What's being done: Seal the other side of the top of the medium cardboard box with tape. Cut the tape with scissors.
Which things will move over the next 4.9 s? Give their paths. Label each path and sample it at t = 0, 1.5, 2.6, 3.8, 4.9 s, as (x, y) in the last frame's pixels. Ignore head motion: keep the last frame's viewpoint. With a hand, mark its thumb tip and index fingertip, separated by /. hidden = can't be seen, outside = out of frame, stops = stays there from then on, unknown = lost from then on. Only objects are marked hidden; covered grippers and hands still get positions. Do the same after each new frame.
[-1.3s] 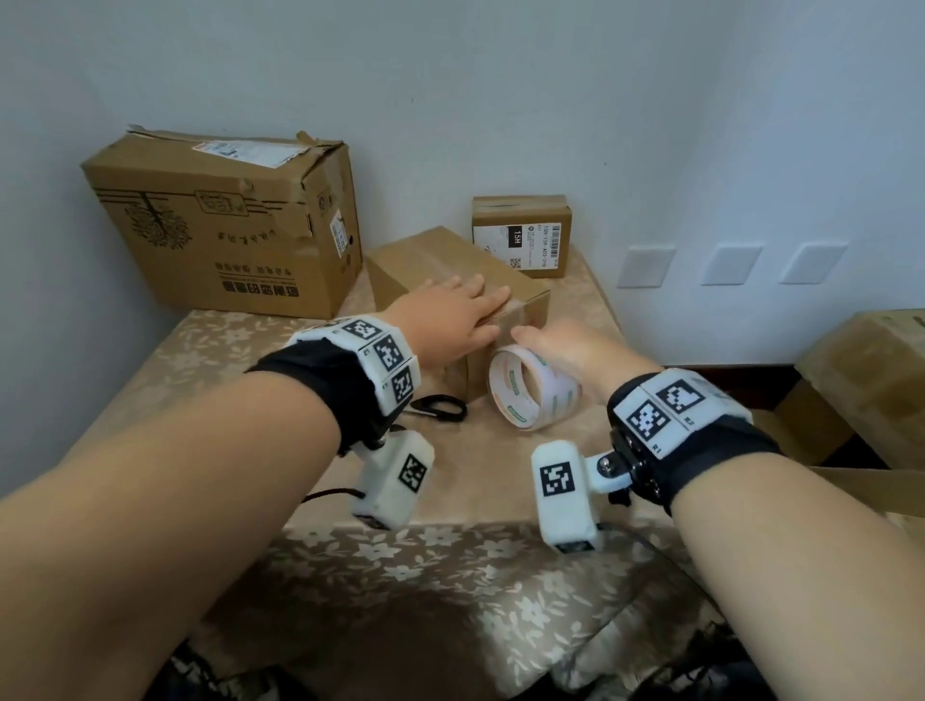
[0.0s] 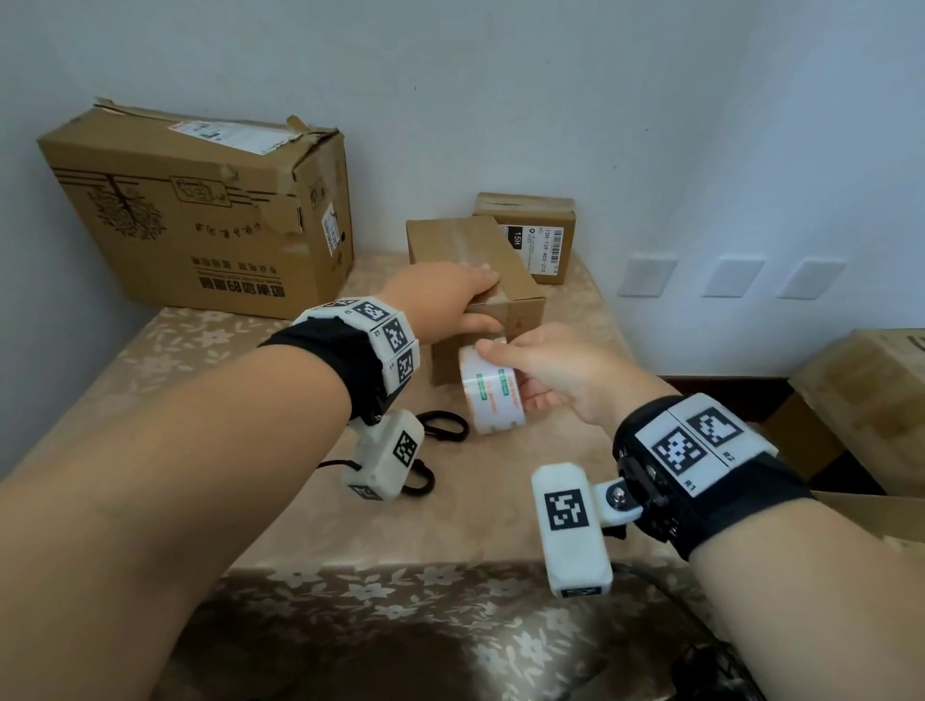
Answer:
medium cardboard box with red print: (473, 282) (428, 317) (428, 317) (430, 307) (404, 318)
roll of clear tape: (491, 387) (348, 372) (364, 385) (323, 383) (313, 406)
black-handled scissors: (426, 439) (426, 439) (457, 409) (357, 284) (358, 279)
left hand: (499, 324)/(497, 271) (373, 315)/(364, 311) (364, 327)/(367, 350) (338, 322)/(330, 349) (334, 351)/(324, 365)
right hand: (477, 347)/(481, 365) (472, 437)/(463, 392) (455, 429)/(461, 415) (362, 309)/(383, 298) (337, 319)/(385, 312)

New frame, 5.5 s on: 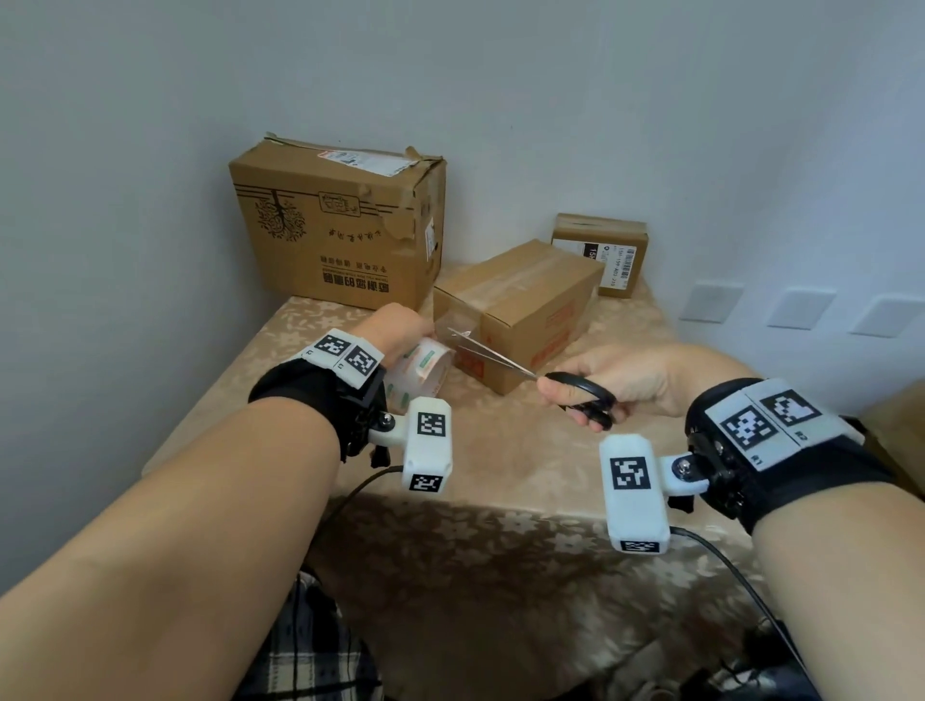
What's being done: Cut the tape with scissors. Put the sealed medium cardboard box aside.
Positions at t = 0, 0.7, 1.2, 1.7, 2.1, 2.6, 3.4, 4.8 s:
medium cardboard box with red print: (520, 311) (520, 311) (520, 311) (520, 311) (520, 311) (520, 311) (520, 311) (548, 252)
roll of clear tape: (421, 370) (417, 373) (416, 373) (369, 375) (395, 358) (388, 339) (375, 344) (302, 349)
black-handled scissors: (541, 379) (499, 368) (498, 367) (473, 398) (473, 406) stops
left hand: (441, 322)/(433, 347) (437, 336)/(432, 348) (436, 338)/(430, 350) (395, 329)/(388, 344) (430, 320)/(432, 327) (416, 313)/(404, 276) (392, 323)/(391, 289) (478, 265)/(441, 227)
right hand: (533, 389)/(540, 409) (470, 365)/(497, 395) (474, 377)/(492, 391) (478, 420)/(500, 417) (427, 313)/(429, 320) (431, 288)/(436, 303) (406, 328)/(418, 332) (591, 254)/(589, 245)

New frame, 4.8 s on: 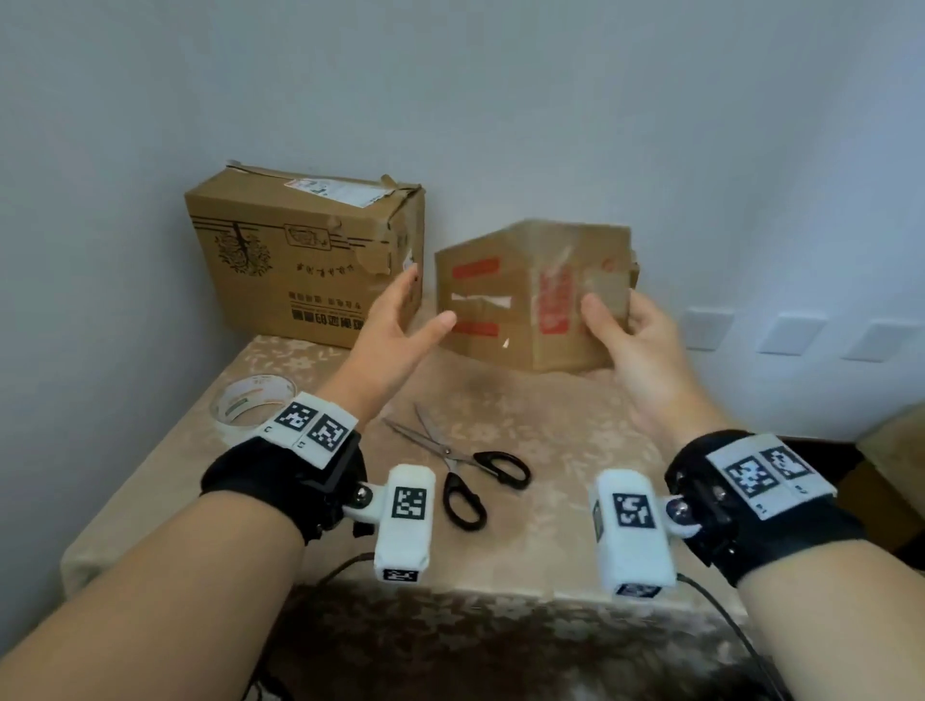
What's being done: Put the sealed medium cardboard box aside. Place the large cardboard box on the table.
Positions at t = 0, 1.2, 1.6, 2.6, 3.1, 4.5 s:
medium cardboard box with red print: (535, 295) (562, 311) (571, 300) stops
large cardboard box with tree print: (308, 257) (308, 257) (308, 257) (315, 262) (369, 196) (360, 278)
left hand: (457, 309)/(417, 264) (485, 298)/(472, 292) (340, 267)/(336, 251) (249, 253)/(209, 234) (232, 129)/(241, 118) (346, 266)/(342, 251)
right hand: (583, 297)/(579, 284) (610, 316)/(646, 274) (454, 307)/(456, 271) (372, 265)/(402, 202) (479, 169)/(528, 153) (379, 278)/(370, 265)

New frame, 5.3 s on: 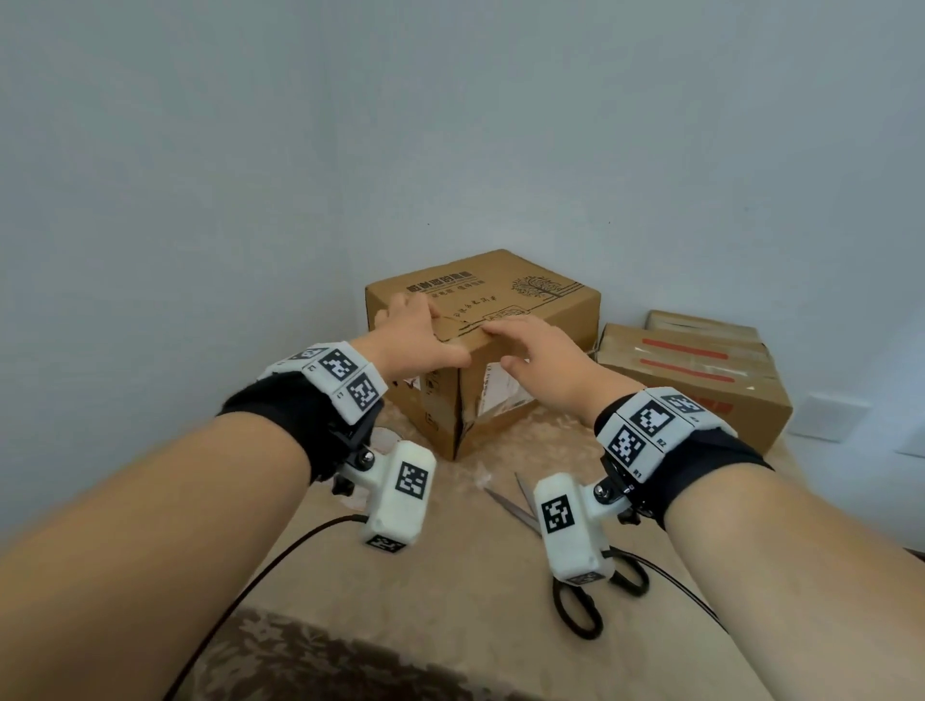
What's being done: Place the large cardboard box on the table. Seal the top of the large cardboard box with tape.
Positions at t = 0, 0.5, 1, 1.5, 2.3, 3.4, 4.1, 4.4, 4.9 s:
roll of clear tape: (382, 445) (382, 445) (382, 445) (382, 445) hidden hidden (389, 458) (376, 437) (369, 409)
large cardboard box with tree print: (484, 344) (478, 342) (471, 341) (479, 365) (512, 369) (515, 364) stops
left hand: (475, 360)/(438, 317) (404, 312)/(392, 296) (397, 303)/(393, 302) (396, 309)/(376, 294) (419, 324)/(403, 318) (405, 304)/(390, 303) (398, 453)/(388, 459) (396, 424)/(393, 428) (395, 391)/(366, 403)
right hand: (502, 353)/(484, 320) (444, 337)/(441, 308) (505, 305)/(552, 304) (550, 331)/(579, 335) (425, 348)/(426, 322) (427, 346)/(434, 311) (424, 429)/(423, 436) (418, 389)/(418, 390) (420, 365)/(417, 376)

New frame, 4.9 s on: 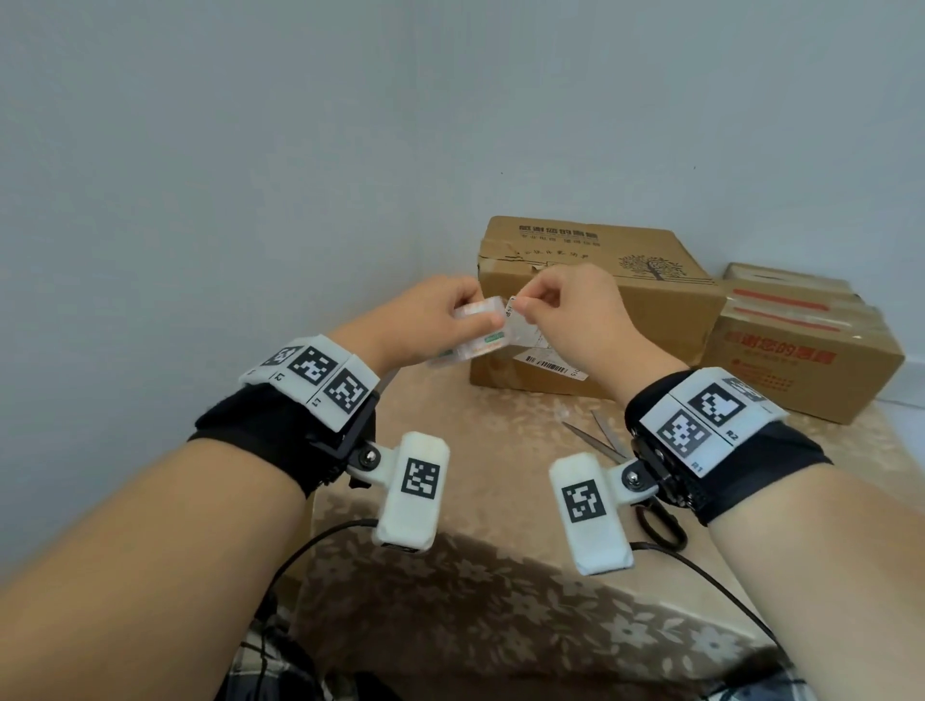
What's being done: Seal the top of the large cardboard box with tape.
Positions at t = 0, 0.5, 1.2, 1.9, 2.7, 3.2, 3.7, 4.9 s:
roll of clear tape: (474, 331) (434, 324) (441, 252) (425, 263) (440, 266) (446, 276) (441, 269) (430, 290)
left hand: (498, 315)/(474, 324) (478, 269)/(454, 283) (484, 186)/(478, 206) (478, 214)/(463, 225) (489, 231)/(452, 235) (493, 248)/(458, 252) (496, 225)/(477, 238) (459, 241)/(429, 262)
right hand: (519, 294)/(516, 305) (523, 256)/(520, 268) (543, 196)/(540, 209) (527, 227)/(522, 240) (540, 237)/(559, 265) (544, 252)/(572, 257) (564, 228)/(569, 251) (466, 278)/(488, 239)

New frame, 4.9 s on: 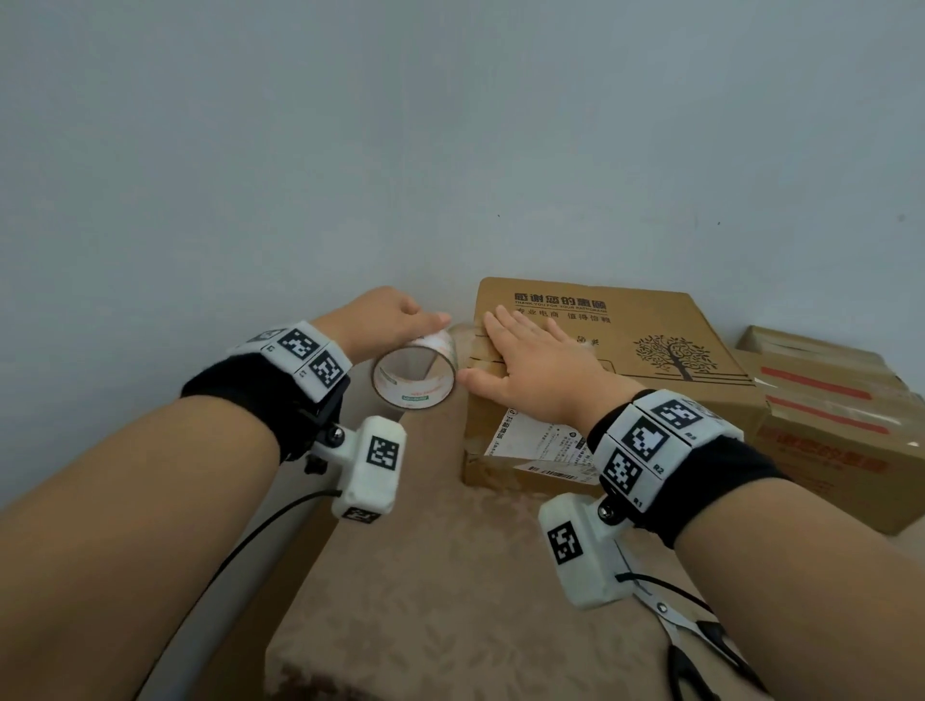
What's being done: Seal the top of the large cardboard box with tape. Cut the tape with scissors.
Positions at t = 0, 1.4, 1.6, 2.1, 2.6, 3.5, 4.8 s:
roll of clear tape: (415, 370) (445, 435) (438, 437) (439, 448) (449, 442) (473, 461) (450, 453)
large cardboard box with tree print: (604, 383) (568, 361) stops
left hand: (451, 319)/(414, 344) (473, 367)/(441, 404) (451, 380)/(440, 405) (464, 399)/(446, 419) (452, 388)/(444, 416) (480, 456)/(464, 387) (436, 414)/(449, 393)
right hand: (460, 371)/(485, 311) (478, 353)/(511, 305) (477, 355)/(510, 307) (474, 348)/(511, 306) (481, 357)/(511, 312) (652, 571)/(679, 579) (639, 642)/(702, 647)

